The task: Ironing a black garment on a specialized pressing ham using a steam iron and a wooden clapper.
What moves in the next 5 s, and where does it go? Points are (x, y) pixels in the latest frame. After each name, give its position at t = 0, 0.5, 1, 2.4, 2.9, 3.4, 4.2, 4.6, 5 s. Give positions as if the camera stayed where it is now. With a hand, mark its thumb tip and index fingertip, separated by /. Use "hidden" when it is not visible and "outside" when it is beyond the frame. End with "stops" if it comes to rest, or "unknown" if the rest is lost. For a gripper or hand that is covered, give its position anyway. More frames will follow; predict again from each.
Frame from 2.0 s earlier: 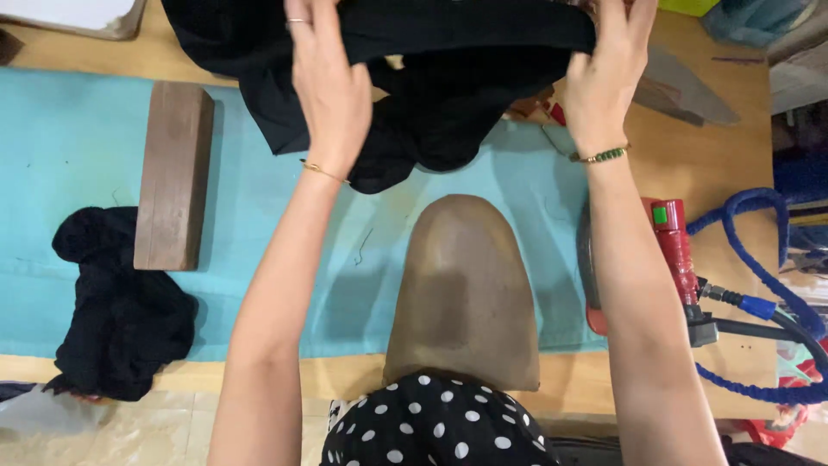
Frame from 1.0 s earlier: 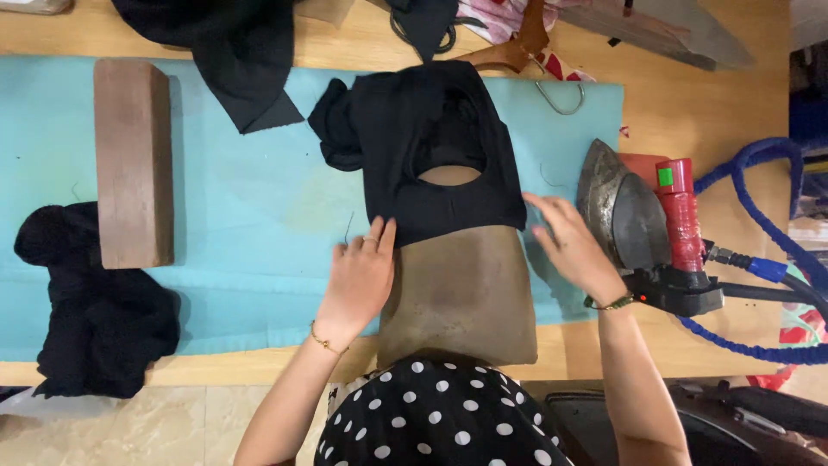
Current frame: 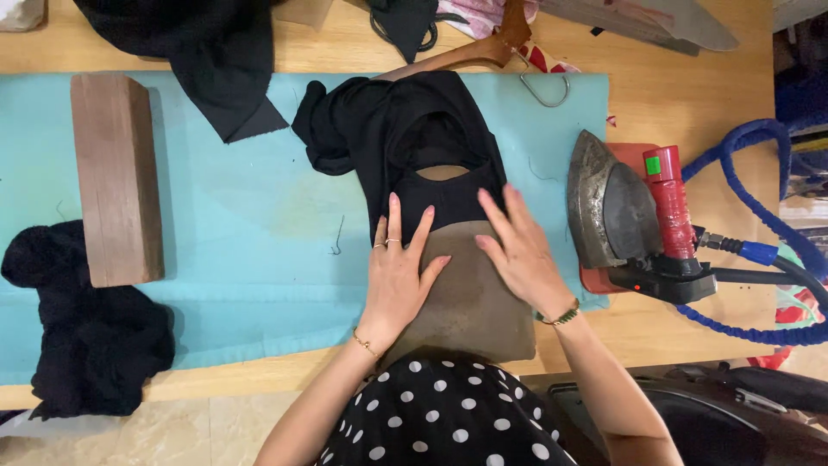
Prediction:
steam iron with red handle: (637, 217) (632, 219) (472, 239) (460, 218) (451, 220) (479, 249) (665, 228) (639, 217) (632, 230)
wooden clapper block: (118, 179) (118, 179) (118, 179) (118, 179) (101, 174) (111, 177) (219, 158) (466, 205) (321, 179)
left hand: (446, 257)/(428, 209) (427, 268)/(407, 239) (425, 272)/(409, 243) (252, 164)/(208, 135) (154, 209)/(89, 179) (157, 197)/(92, 189) (264, 199)/(209, 160) (466, 229)/(475, 174) (337, 213)/(306, 166)
right hand: (481, 239)/(490, 192) (641, 182)/(648, 176) (471, 208)/(507, 186) (442, 175)/(487, 166) (437, 181)/(486, 169) (466, 224)/(510, 206) (675, 184)/(716, 200) (651, 167)/(682, 167) (513, 209)/(519, 180)

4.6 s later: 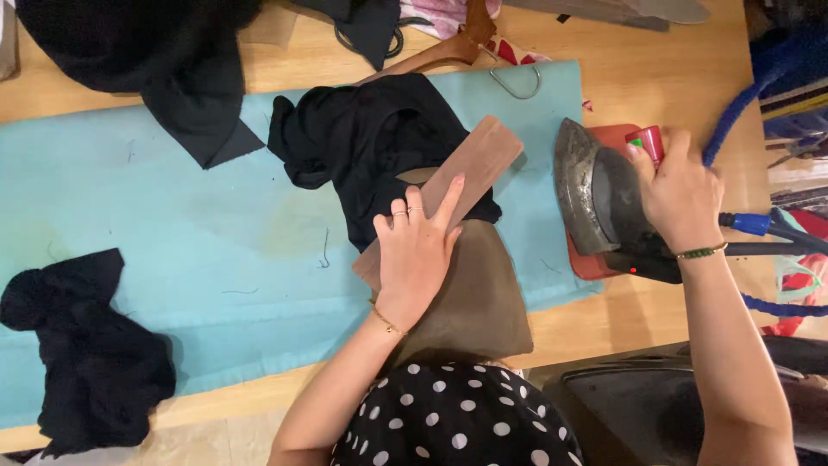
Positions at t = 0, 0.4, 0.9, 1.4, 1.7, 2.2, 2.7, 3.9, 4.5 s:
black garment: (382, 142) (382, 142) (372, 166) (371, 136) (370, 154) (371, 147) (362, 147) (367, 92) (383, 150)
steam iron with red handle: (621, 201) (599, 223) stops
wooden clapper block: (440, 203) (296, 190) (102, 228) stops
left hand: (452, 227)/(454, 173) (322, 223)/(287, 180) (253, 209)/(238, 195) (378, 168)/(367, 171) (285, 179)/(294, 178) (372, 213)/(357, 202) (318, 191)/(326, 187) (295, 76)/outside (297, 87)/(305, 112)
right hand: (629, 150)/(661, 147) (496, 204)/(498, 175) (375, 150)/(388, 152) (387, 142)/(393, 150) (397, 127)/(399, 136) (422, 92)/(399, 84) (425, 129)/(417, 99) outside (480, 76)/(472, 75)

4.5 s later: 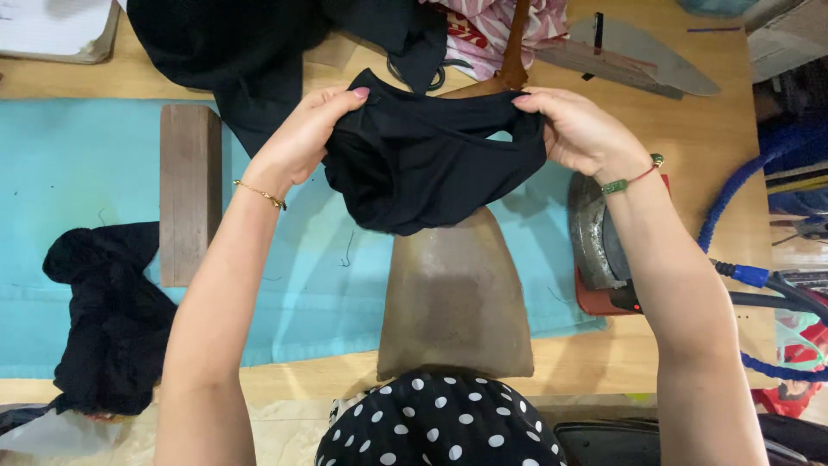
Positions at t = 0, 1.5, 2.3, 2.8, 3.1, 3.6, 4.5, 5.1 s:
black garment: (427, 158) (450, 24) (412, 143) (410, 140) (418, 145) (405, 136) (408, 152) (411, 160)
left hand: (364, 92)/(367, 116) (404, 34)/outside (422, 206)/(417, 189) (422, 185)/(426, 173) (395, 136)/(393, 127) (391, 197)/(394, 194) (410, 237)/(409, 225) (417, 248)/(409, 217)
right hand: (523, 100)/(515, 99) (654, 12)/(630, 16) (501, 216)/(506, 209) (511, 217)/(515, 208) (522, 154)/(521, 141) (503, 183)/(500, 171) (505, 222)/(501, 201) (500, 226)/(501, 213)

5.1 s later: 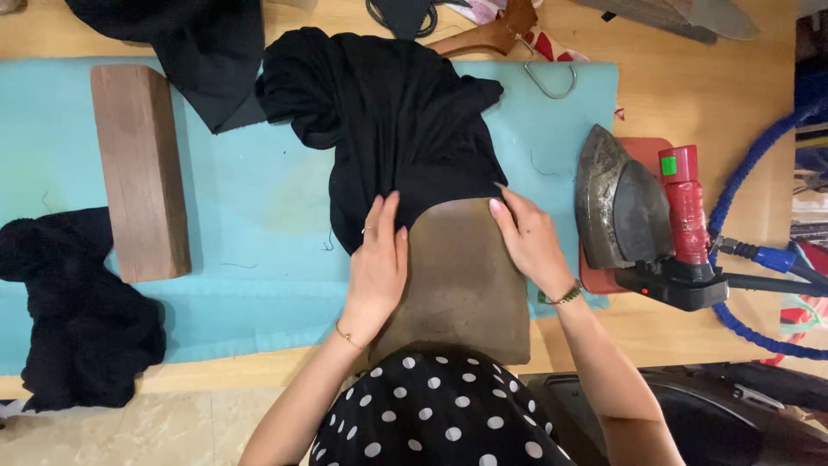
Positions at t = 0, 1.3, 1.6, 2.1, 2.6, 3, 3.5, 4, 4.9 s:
black garment: (395, 127) (403, 134) (403, 134) (395, 126) (383, 118) (403, 123) (443, 127) stops
steam iron with red handle: (647, 217) (647, 217) (649, 218) (527, 225) (532, 207) (487, 220) (537, 226) (596, 268) (687, 238)
wooden clapper block: (140, 172) (140, 172) (140, 172) (140, 172) (140, 172) (140, 172) (152, 170) (155, 174) (496, 190)
left hand: (402, 228)/(394, 194) (420, 222)/(420, 177) (411, 223)/(406, 175) (404, 234)/(386, 193) (399, 240)/(372, 204) (399, 255)/(361, 220) (193, 192)/(109, 167) (193, 189)/(112, 162) (482, 221)/(510, 165)
right hand: (496, 202)/(498, 185) (505, 205)/(523, 164) (661, 173)/(670, 178) (519, 202)/(545, 175) (521, 173)/(554, 142) (465, 212)/(499, 178) (516, 206)/(554, 175) (596, 224)/(623, 205) (613, 177)/(658, 127)

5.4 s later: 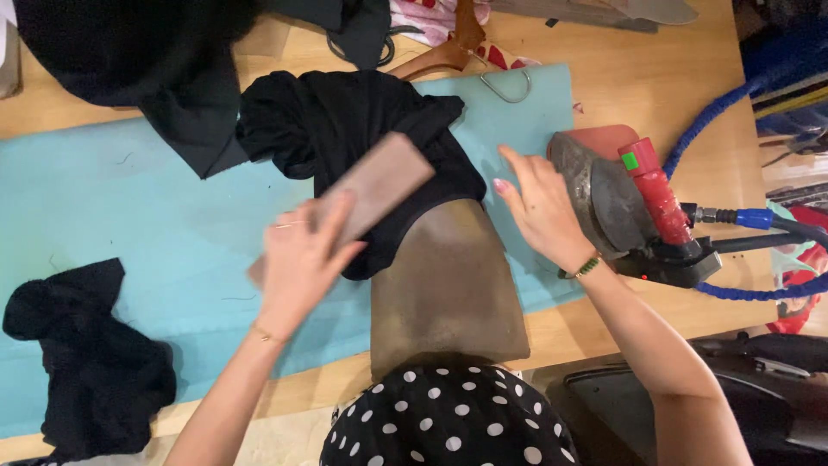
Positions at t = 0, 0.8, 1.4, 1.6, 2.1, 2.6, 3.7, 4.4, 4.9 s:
black garment: (356, 136) (340, 152) (336, 132) (321, 190) (330, 188) (331, 192) hidden (343, 131) (354, 130)
wooden clapper block: (343, 214) (143, 244) stops
left hand: (359, 247)/(346, 192) (367, 218)/(354, 205) (278, 92)/(283, 122) (298, 138)/(307, 154) (379, 244)/(372, 230) (348, 212)/(344, 198) unknown
right hand: (497, 186)/(502, 150) (449, 115)/(450, 117) (482, 7)/(480, 14) (485, 83)/(474, 73) (478, 159)/(473, 138) (459, 194)/(462, 192) (319, 232)/(303, 184) (468, 196)/(461, 177) (474, 170)/(477, 162)

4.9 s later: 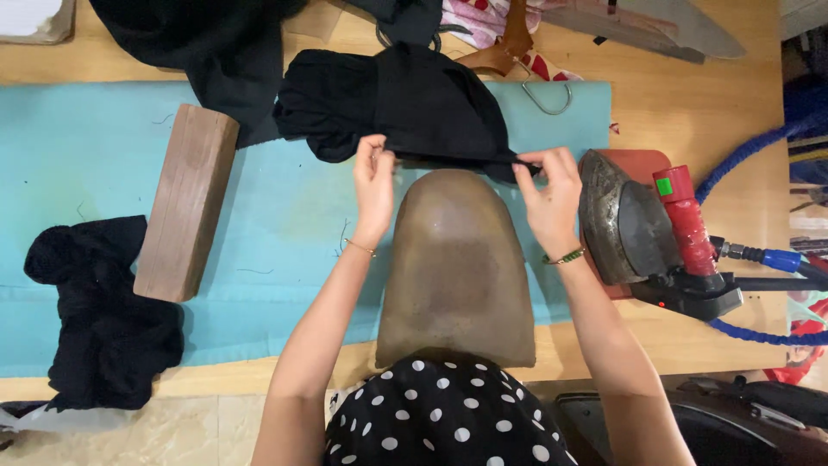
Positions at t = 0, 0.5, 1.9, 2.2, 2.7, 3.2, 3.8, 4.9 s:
black garment: (414, 110) (408, 110) (412, 129) (407, 133) (410, 135) (407, 137) (402, 137) (417, 135)
steam iron with red handle: (651, 233) (651, 233) (651, 233) (651, 233) (651, 233) (651, 233) (530, 255) (484, 254)
left hand: (392, 154)/(392, 145) (400, 174)/(394, 170) (427, 254)/(412, 220) (428, 258)/(409, 227) (430, 259)/(414, 229) (428, 261)/(412, 231) (430, 265)/(415, 234) (257, 236)/(237, 230)
right hand: (512, 170)/(517, 163) (505, 173)/(514, 166) (479, 235)/(487, 192) (485, 246)/(508, 203) (498, 247)/(530, 208) (606, 209)/(649, 179) (554, 220)/(578, 190) (459, 241)/(494, 212)

